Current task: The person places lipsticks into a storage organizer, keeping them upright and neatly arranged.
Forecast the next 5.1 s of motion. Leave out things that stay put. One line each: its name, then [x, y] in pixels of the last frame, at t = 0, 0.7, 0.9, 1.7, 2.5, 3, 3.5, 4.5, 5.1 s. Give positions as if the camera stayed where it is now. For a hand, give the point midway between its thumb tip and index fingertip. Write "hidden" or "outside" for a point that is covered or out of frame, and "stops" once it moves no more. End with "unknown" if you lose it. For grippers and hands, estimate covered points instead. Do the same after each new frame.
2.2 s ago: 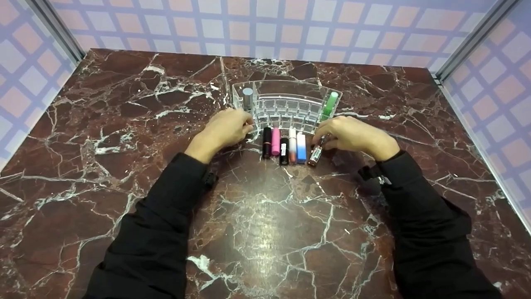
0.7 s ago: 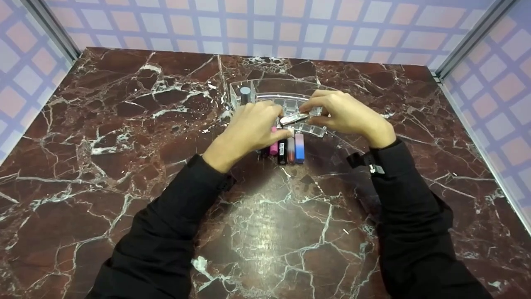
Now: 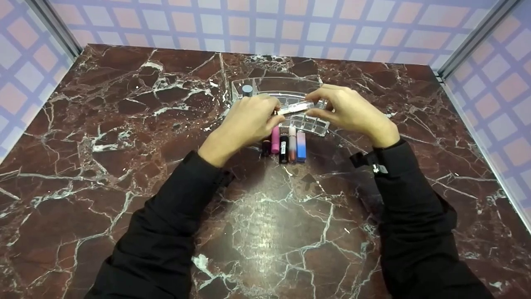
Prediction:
brown lipstick with clear silver case: [294, 109] [292, 109] [293, 111] [296, 117] [297, 116] [300, 105] [316, 93] [320, 98] [318, 102]
left hand: [278, 114] [278, 115] [277, 119] [283, 132] [285, 129] [264, 118] [246, 119] stops
right hand: [305, 106] [304, 106] [303, 106] [300, 103] [299, 100] [306, 94] [320, 81] [319, 87] [317, 88]

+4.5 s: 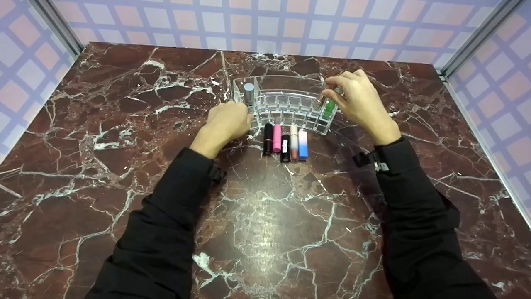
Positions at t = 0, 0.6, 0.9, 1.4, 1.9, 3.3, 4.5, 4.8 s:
right hand: [321, 86] [319, 87] [318, 86] [319, 82] [330, 72] [333, 118] [325, 125] [326, 124]

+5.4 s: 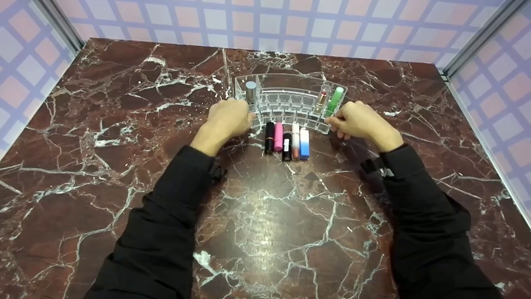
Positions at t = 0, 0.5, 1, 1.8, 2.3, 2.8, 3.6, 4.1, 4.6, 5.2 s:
black lipstick with gold band: [269, 138] [269, 138] [268, 138] [265, 147] [258, 148] [258, 146] [259, 146] [253, 145] [262, 139] [287, 118]
left hand: [246, 116] [255, 121] [261, 127] [257, 135] [256, 138] [255, 137] [254, 131] [255, 131] [260, 120] [284, 110]
right hand: [327, 124] [327, 124] [327, 124] [328, 124] [328, 124] [328, 124] [328, 124] [328, 124] [328, 124] [304, 135]

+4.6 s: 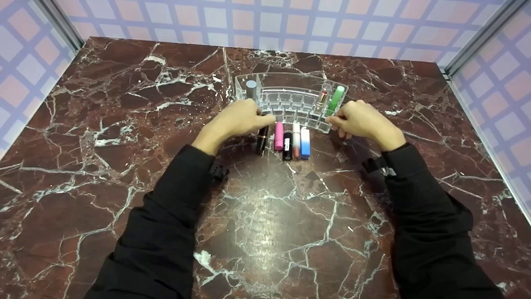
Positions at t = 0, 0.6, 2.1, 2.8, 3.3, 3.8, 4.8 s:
black lipstick with gold band: [262, 138] [287, 118] [299, 123] [296, 123] [293, 122] [293, 122] [288, 102]
left hand: [261, 119] [284, 109] [294, 105] [296, 102] [296, 101] [296, 101] [286, 83]
right hand: [329, 123] [305, 134] [303, 142] [296, 141] [293, 143] [294, 143] [300, 131]

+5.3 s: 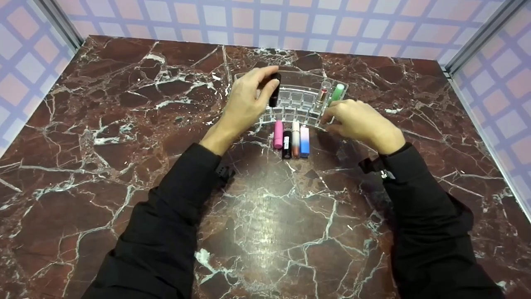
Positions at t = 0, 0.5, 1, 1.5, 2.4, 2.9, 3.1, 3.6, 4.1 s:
black lipstick with gold band: [274, 90] [268, 87] [265, 83] [264, 84] [262, 88] stops
left hand: [274, 74] [269, 72] [266, 68] [264, 68] [263, 74] stops

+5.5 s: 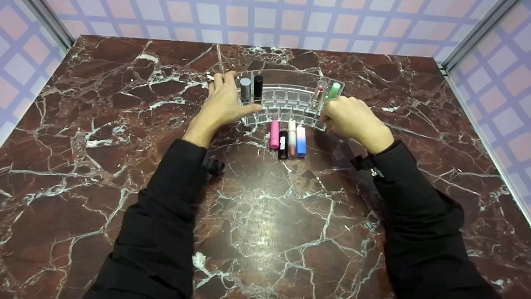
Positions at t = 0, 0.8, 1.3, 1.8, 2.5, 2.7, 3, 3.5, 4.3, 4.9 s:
left hand: [244, 85] [238, 105] [241, 112] stops
right hand: [323, 119] [324, 119] [324, 119] [323, 120] [323, 120] [323, 120] [318, 118] [303, 128] [302, 132] [304, 133]

